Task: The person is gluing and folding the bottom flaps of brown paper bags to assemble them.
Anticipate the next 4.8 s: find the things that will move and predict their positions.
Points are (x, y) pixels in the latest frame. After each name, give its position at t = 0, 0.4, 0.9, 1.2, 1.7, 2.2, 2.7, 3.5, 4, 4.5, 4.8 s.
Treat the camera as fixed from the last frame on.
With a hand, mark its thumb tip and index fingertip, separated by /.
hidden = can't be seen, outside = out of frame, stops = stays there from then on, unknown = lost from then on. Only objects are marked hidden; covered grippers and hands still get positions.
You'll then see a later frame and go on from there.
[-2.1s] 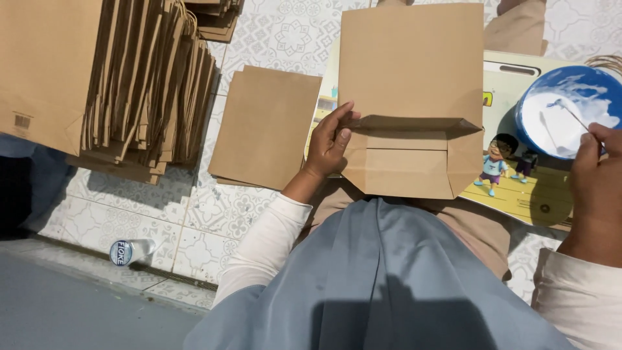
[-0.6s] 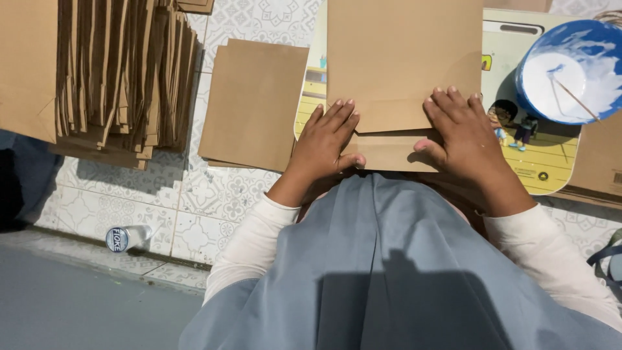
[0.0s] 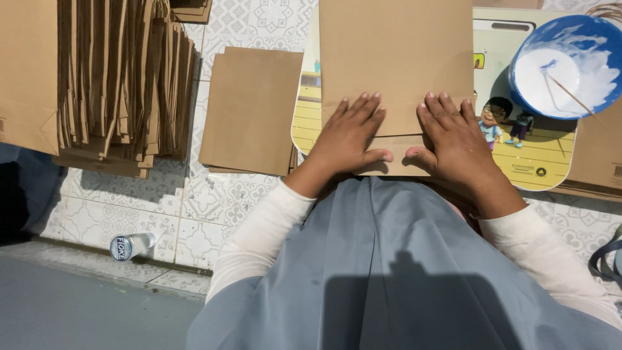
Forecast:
brown paper bag: (397, 81) (396, 82) (397, 82) (397, 80) (393, 82) (395, 81) (395, 76) (401, 82) (394, 70) (375, 61) (372, 57)
left hand: (391, 160)/(382, 111) (402, 159)/(394, 104) (395, 152)/(385, 102) (376, 143)/(360, 93) (378, 152)/(361, 91) (380, 147)/(359, 87) (374, 160)/(362, 100) (385, 166)/(371, 104) (386, 159)/(370, 99) (399, 158)/(384, 102) (392, 146)/(368, 96)
right hand: (404, 153)/(420, 106) (395, 134)/(411, 86) (384, 108)/(395, 69) (383, 111)/(393, 69) (336, 120)/(344, 71) (421, 100)/(439, 55) (442, 128)/(463, 91) (436, 154)/(446, 117) (438, 133)/(446, 97) (589, 115)/(604, 98) (574, 106)/(590, 91)

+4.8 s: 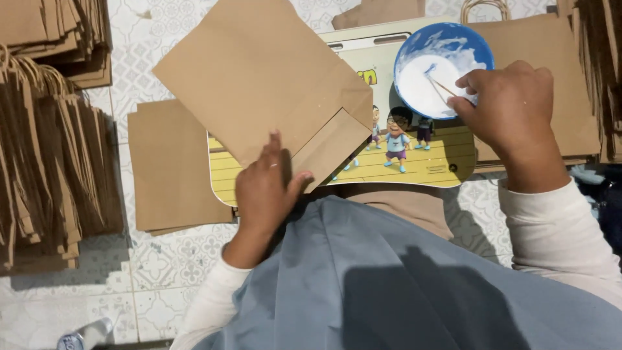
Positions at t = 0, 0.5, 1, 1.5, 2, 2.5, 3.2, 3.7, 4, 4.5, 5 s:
thin wooden glue stick: (448, 90) (457, 87) (452, 75) (435, 80) (430, 77) (429, 80) (437, 100) (431, 93) (431, 95) (431, 90) (432, 85)
left hand: (308, 174)/(269, 132) (248, 214)/(226, 195) (217, 200)/(192, 176) (262, 151)/(240, 128) (266, 150)/(239, 122) (266, 150)/(241, 123) (265, 149)/(240, 122) (265, 151)/(241, 125) (268, 158)/(246, 128) (255, 152)/(240, 134) (258, 153)/(238, 133)
right hand: (459, 99)/(468, 82) (461, 90)/(468, 75) (477, 77)/(469, 67) (458, 82)/(448, 75) (453, 78)/(445, 73) (448, 76)/(442, 72) (458, 104)/(449, 97) (458, 97)/(449, 90) (454, 95)/(446, 91) (457, 91)/(447, 86) (454, 90)/(447, 84)

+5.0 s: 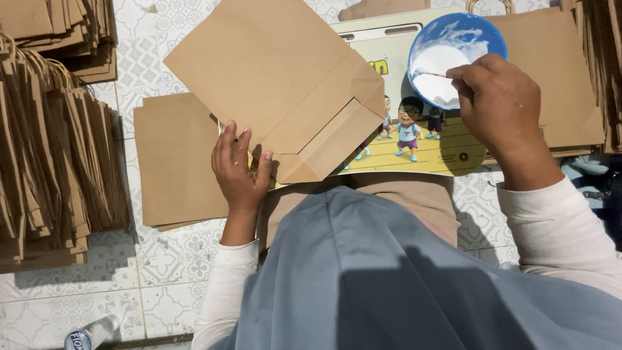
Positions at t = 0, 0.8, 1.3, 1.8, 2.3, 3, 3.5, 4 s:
thin wooden glue stick: (440, 76) (437, 80) (438, 82) (438, 85) (438, 81) (442, 120) (414, 119) (399, 112)
left hand: (268, 150)/(249, 130) (269, 149)/(249, 129) (269, 149)/(249, 130) (269, 149)/(250, 130) (269, 150)/(250, 130) (347, 151)/(344, 115) (370, 155)/(378, 136) (368, 162)/(375, 143)
right hand: (462, 80)/(455, 75) (456, 87)/(447, 80) (454, 91)/(445, 84) (453, 95)/(448, 84) (457, 92)/(448, 85) (458, 133)/(452, 118) (432, 135)/(424, 118) (417, 123)/(408, 110)

